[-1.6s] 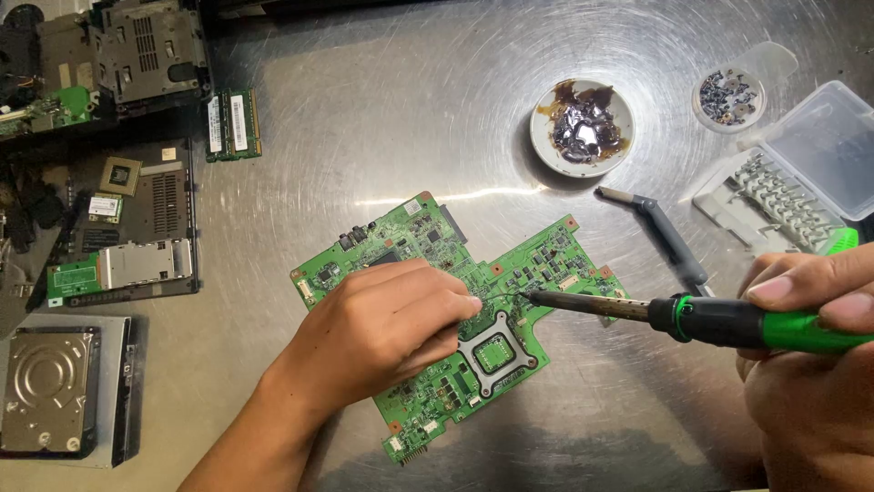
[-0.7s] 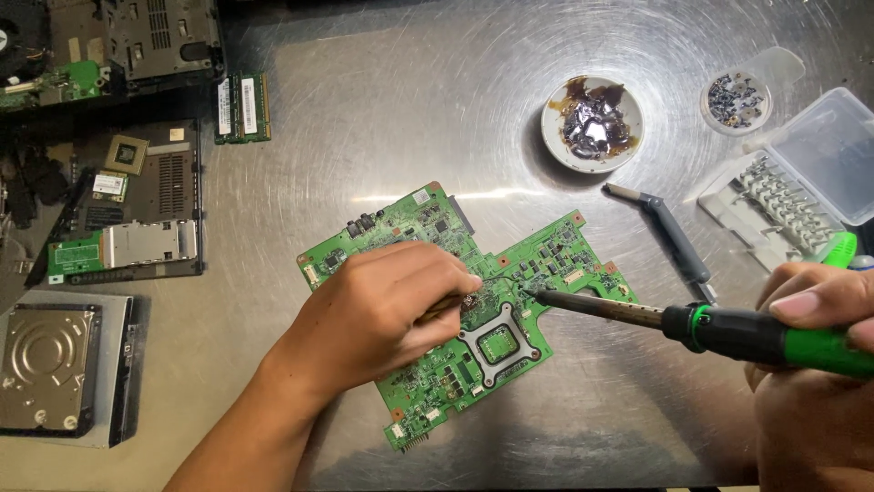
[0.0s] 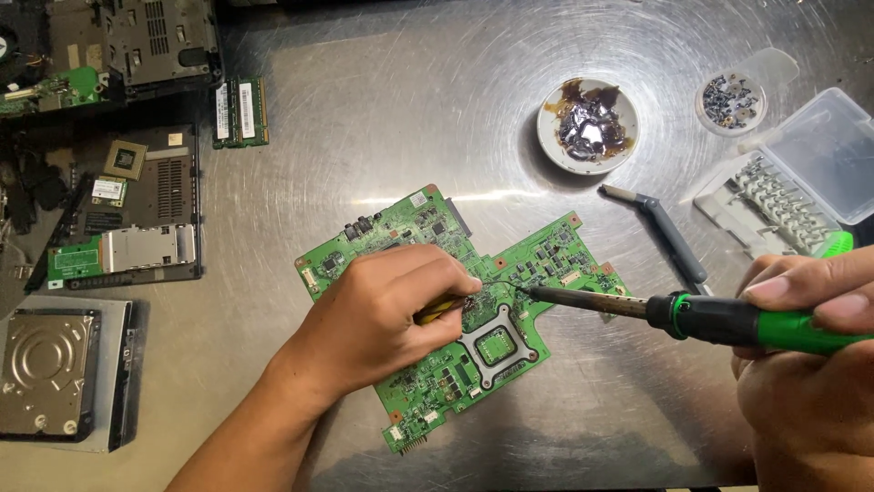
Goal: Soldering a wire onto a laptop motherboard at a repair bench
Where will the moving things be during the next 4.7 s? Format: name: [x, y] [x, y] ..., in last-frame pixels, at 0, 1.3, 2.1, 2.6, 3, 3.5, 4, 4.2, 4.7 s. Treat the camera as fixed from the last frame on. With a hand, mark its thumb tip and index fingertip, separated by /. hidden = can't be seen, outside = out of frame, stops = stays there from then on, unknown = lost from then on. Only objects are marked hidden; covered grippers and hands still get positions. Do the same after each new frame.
right hand: [788, 310]/[808, 311] [812, 295]/[814, 317] [854, 301]/[800, 321] [828, 298]/[815, 334] [853, 350]/[836, 320] [811, 318]/[816, 320] [805, 286]/[800, 339] [787, 272]/[791, 336] [855, 258]/[833, 347]

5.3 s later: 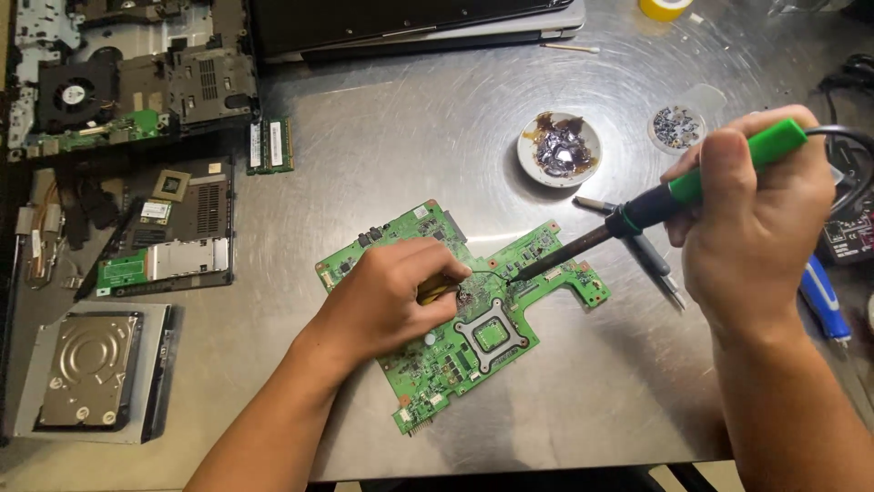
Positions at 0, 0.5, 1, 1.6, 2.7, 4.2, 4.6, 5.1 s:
green and black soldering iron: [653, 206] [695, 222] [746, 199] [795, 161] [748, 172] [713, 167] stops
yellow spool of solder wire: [436, 290] [418, 280] [342, 229] [306, 197] [510, 131] [508, 142] [502, 143] [496, 147]
left hand: [448, 289]/[459, 280] [439, 282]/[448, 274] [352, 210]/[336, 185] [307, 177]/[287, 151] [535, 142]/[536, 132] [524, 142]/[527, 147] [525, 141]/[525, 146] [513, 142]/[513, 147]
right hand: [728, 128]/[733, 147] [834, 146]/[789, 170] [829, 155]/[808, 174] outside/[870, 136] [856, 167]/[806, 158] [814, 165]/[783, 158] [808, 164]/[780, 157] [814, 161]/[788, 158]

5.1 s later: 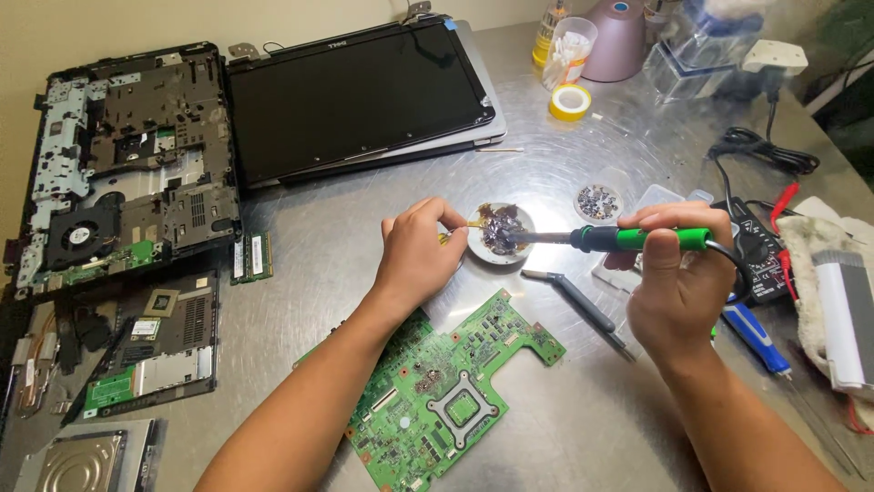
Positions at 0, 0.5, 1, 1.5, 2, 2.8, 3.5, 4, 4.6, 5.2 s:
green and black soldering iron: [601, 239] [604, 240] [609, 235] [610, 235] [620, 231] [619, 233] [622, 231] [625, 233] [650, 256] [614, 304]
yellow spool of solder wire: [447, 238] [451, 245] [449, 245] [452, 255] [454, 262] [455, 268] [455, 262] [453, 257] [419, 276] [411, 354]
left hand: [460, 232]/[461, 235] [455, 231]/[459, 233] [456, 227]/[458, 227] [454, 232]/[459, 232] [453, 230]/[458, 232] [453, 236]/[460, 236] [452, 229]/[460, 233] [450, 225]/[456, 226] [428, 241]/[427, 241] [423, 337]/[424, 344]
right hand: [664, 232]/[656, 229] [672, 231]/[659, 225] [679, 219]/[666, 217] [680, 218]/[667, 218] [692, 217]/[678, 216] [690, 215]/[678, 216] [701, 216]/[686, 214] [706, 220]/[691, 217] [724, 252]/[693, 236] [686, 261]/[669, 269]

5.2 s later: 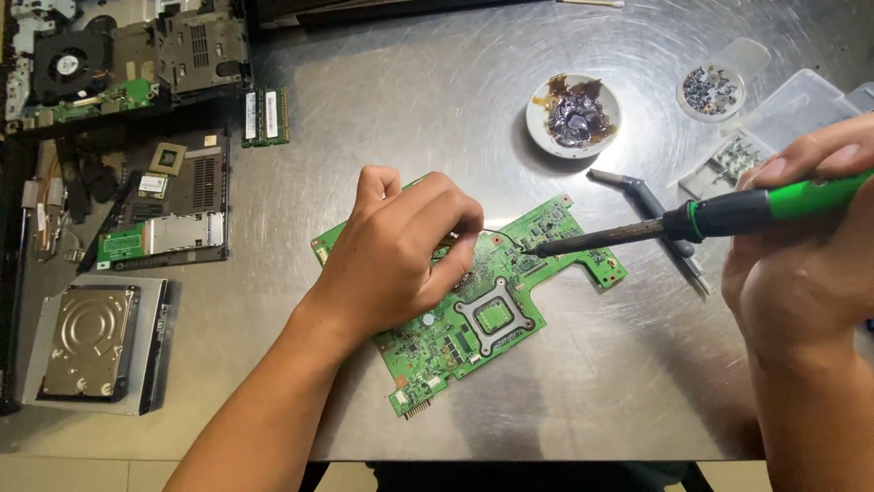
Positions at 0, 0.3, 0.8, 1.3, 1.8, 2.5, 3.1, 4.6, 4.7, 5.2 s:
green and black soldering iron: [728, 215] [713, 221] [701, 223] [713, 221] [703, 221] stops
right hand: outside/[836, 172] [845, 161]/[812, 181] [865, 165]/[801, 176] [871, 161]/[817, 173] [869, 158]/[804, 173] outside/[809, 166] outside/[801, 170] outside/[810, 169] outside/[807, 172] [866, 147]/[808, 174]

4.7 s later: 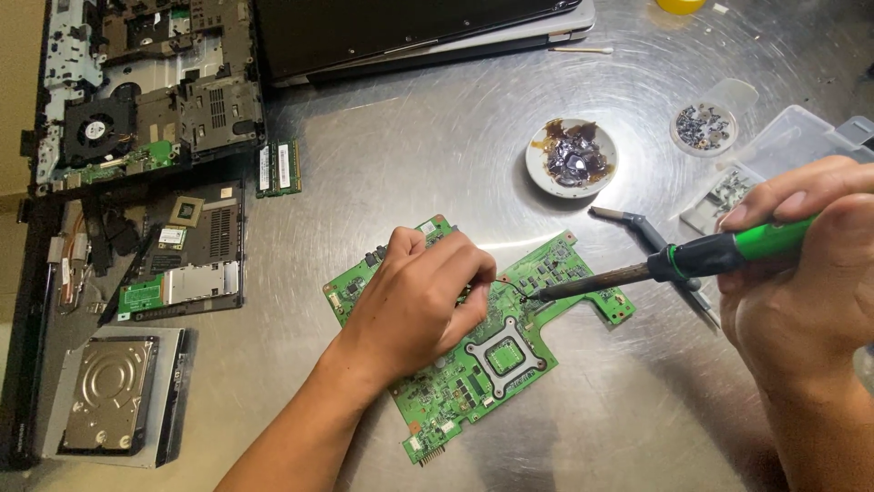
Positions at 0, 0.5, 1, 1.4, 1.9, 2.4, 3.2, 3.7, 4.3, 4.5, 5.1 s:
right hand: [867, 195]/[799, 214] [852, 192]/[800, 216] [849, 203]/[798, 214] [841, 202]/[796, 221] [849, 206]/[792, 224] [740, 245]/[785, 235] [844, 207]/[791, 228] [855, 214]/[792, 229] [846, 216]/[790, 226] [842, 217]/[794, 225] [855, 216]/[793, 223]

